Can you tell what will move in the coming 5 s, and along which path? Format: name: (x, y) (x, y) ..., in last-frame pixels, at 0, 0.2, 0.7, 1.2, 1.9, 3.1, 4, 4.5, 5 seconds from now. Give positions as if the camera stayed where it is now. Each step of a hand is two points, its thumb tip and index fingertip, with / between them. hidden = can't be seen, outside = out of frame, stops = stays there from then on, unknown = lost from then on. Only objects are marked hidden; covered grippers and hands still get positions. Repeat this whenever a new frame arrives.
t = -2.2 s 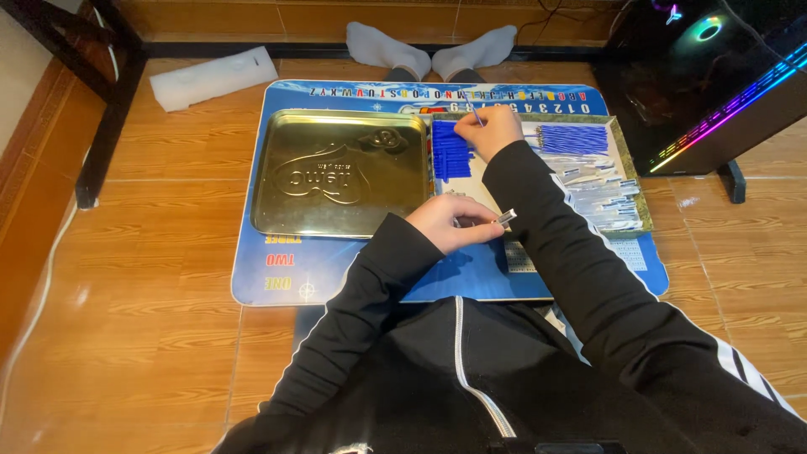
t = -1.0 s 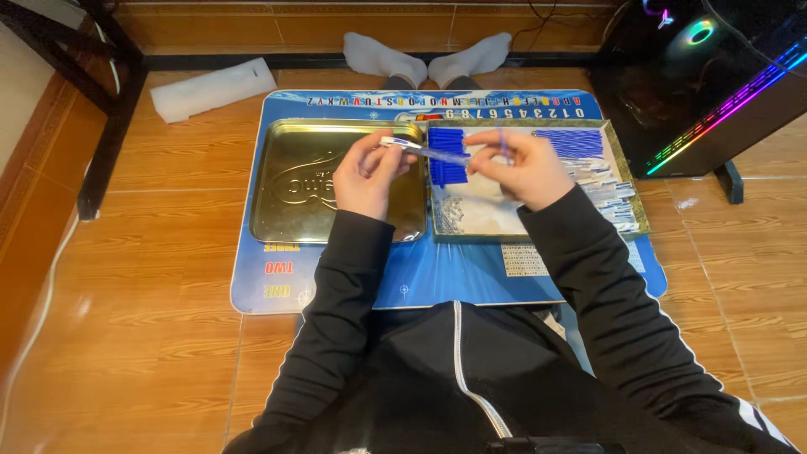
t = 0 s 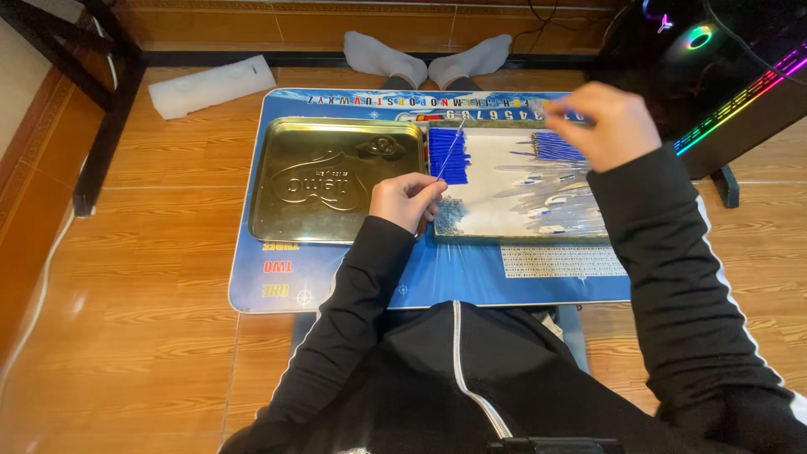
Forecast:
clear pen barrel with white clip: (555, 122) (569, 158) (569, 175) (571, 178) hidden hidden hidden hidden hidden
thin blue ink refill: (450, 151) (451, 151) (447, 151) (447, 152) (460, 166) (449, 196) (561, 121) (561, 129) hidden
blue plastic pen rod: (546, 132) (557, 144) (578, 165) (596, 165) (523, 129) (414, 147) hidden hidden hidden
left hand: (444, 185)/(445, 190) (445, 187)/(445, 190) (444, 185)/(441, 184) (440, 188)/(438, 186) (437, 194)/(435, 188) (405, 180)/(403, 177) (411, 206)/(409, 197) (424, 227)/(421, 204) (424, 228)/(422, 205)
right hand: (549, 119)/(548, 107) (562, 157)/(562, 148) (567, 177)/(570, 169) (577, 175)/(580, 172) (488, 138)/(481, 129) (440, 227)/(440, 216) (562, 117)/(565, 119) (565, 133)/(565, 128) (556, 144)/(558, 137)

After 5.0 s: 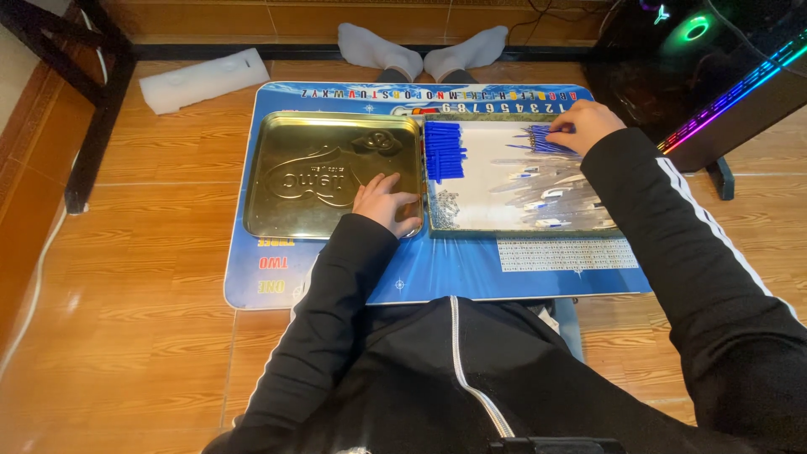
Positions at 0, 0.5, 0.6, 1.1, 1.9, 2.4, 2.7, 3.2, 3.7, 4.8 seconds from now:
clear pen barrel with white clip: hidden hidden hidden hidden hidden hidden hidden (536, 178) (458, 144) (431, 152)
left hand: (420, 222)/(418, 199) (418, 217)/(415, 196) (418, 186)/(412, 166) (439, 139)/(425, 99) (509, 151)/(521, 161) (470, 181)/(482, 175) (437, 167)/(447, 161) (429, 163)/(428, 144) (449, 162)/(440, 161) (433, 161)/(426, 159)
right hand: (551, 137)/(554, 129) (570, 130)/(572, 119) (561, 108)/(563, 92) (427, 183)/(414, 144) (449, 119)/(467, 75) (531, 196)/(534, 177) (538, 191)/(540, 184) (552, 168)/(555, 162) (470, 150)/(471, 124) (443, 202)/(444, 191)

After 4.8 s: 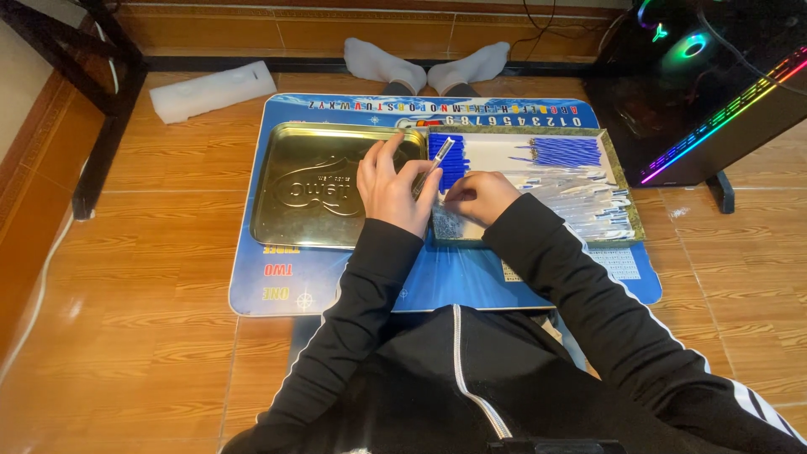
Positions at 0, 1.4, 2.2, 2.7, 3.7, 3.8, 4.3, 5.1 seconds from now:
clear pen barrel with white clip: (435, 161) (445, 174) (443, 176) (438, 173) (432, 172) (431, 172) (431, 173) (423, 181)
left hand: (437, 171)/(430, 169) (449, 180)/(455, 161) (453, 183)/(458, 157) (448, 179)/(450, 153) (441, 181)/(438, 160) stops
right hand: (446, 211)/(447, 200) (468, 142)/(471, 133) (457, 149)/(462, 137) (454, 153)/(459, 141) (545, 135)/(549, 127) (543, 142)/(544, 135) (548, 146)/(549, 142) (487, 159)/(485, 152)

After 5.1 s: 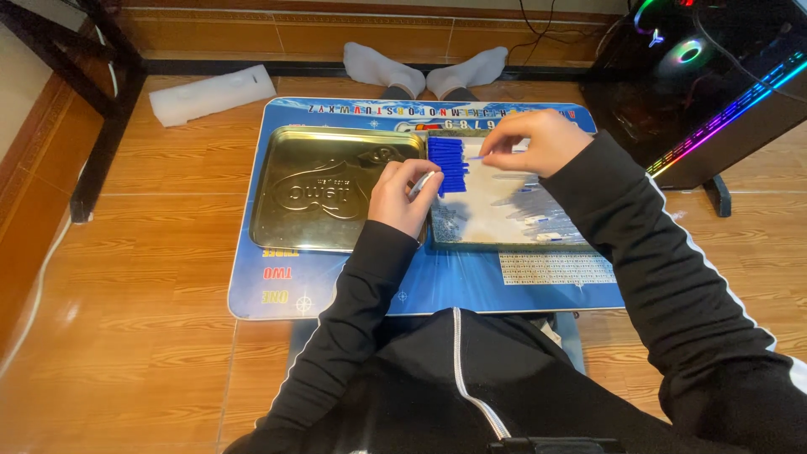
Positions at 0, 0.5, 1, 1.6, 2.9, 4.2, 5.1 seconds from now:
thin blue ink refill: (484, 158) (462, 177) (461, 182) (455, 160) hidden hidden hidden
left hand: (439, 177)/(438, 167) (446, 182)/(444, 175) (451, 187)/(451, 182) (440, 173)/(424, 144) (441, 176)/(434, 164) (438, 167)/(438, 158) (449, 173)/(447, 163)
right hand: (486, 161)/(483, 154) (470, 177)/(464, 174) (471, 181)/(463, 172) (474, 164)/(460, 128) (458, 156)/(459, 152) (465, 149)/(461, 142) (465, 145)/(459, 141)

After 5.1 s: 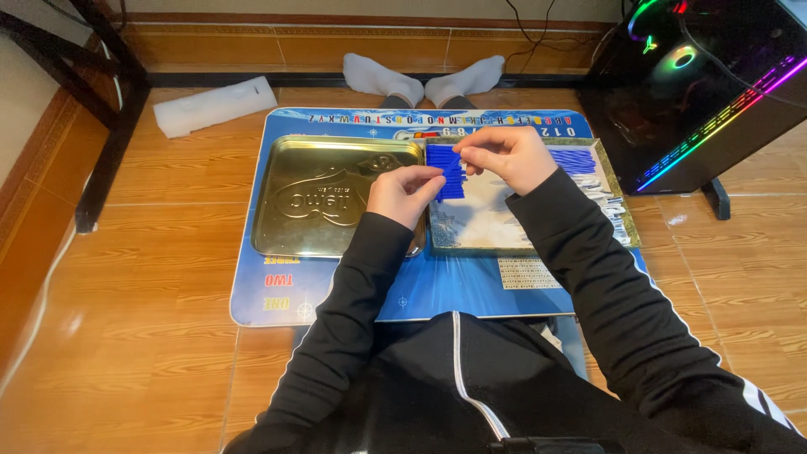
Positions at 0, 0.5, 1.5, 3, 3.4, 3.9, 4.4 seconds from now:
clear pen barrel with white clip: (426, 183) (427, 181) (431, 180) (444, 180) (439, 171) (389, 156) (384, 170)
left hand: (446, 181)/(444, 171) (443, 176)/(443, 169) (448, 177)/(446, 167) (439, 187)/(434, 179) (431, 181)/(427, 173) (383, 167)/(386, 168) (380, 178)/(379, 175)
right hand: (461, 153)/(456, 149) (461, 157)/(455, 153) (460, 155)/(462, 143) (474, 170)/(474, 163) (461, 172)/(458, 154) (484, 167)/(481, 136) (505, 165)/(502, 140)

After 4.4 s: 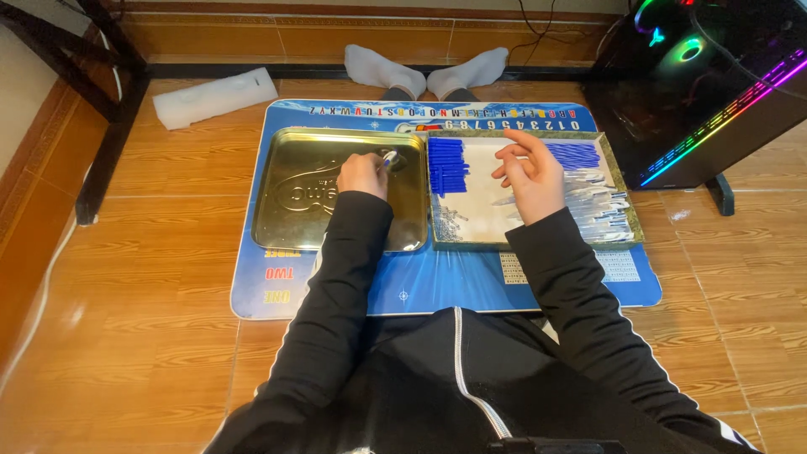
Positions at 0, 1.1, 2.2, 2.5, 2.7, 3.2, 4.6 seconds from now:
clear pen barrel with white clip: (386, 163) (416, 154) (418, 173) (418, 173) (418, 173) (418, 173) hidden
clear pen barrel with white clip: hidden (522, 202) (436, 122) (425, 118) (402, 128) (402, 126) (430, 167)
left hand: (381, 171)/(381, 168) (421, 166)/(417, 167) (422, 137)/(416, 131) (411, 130)/(402, 122) (413, 128)/(401, 119) (418, 129)/(407, 126) (448, 166)/(450, 155)
right hand: (509, 158)/(506, 132) (532, 211)/(536, 199) (470, 153)/(469, 138) (448, 209)/(450, 191) (448, 215)/(453, 200) (453, 215)/(455, 207) (460, 164)/(457, 157)

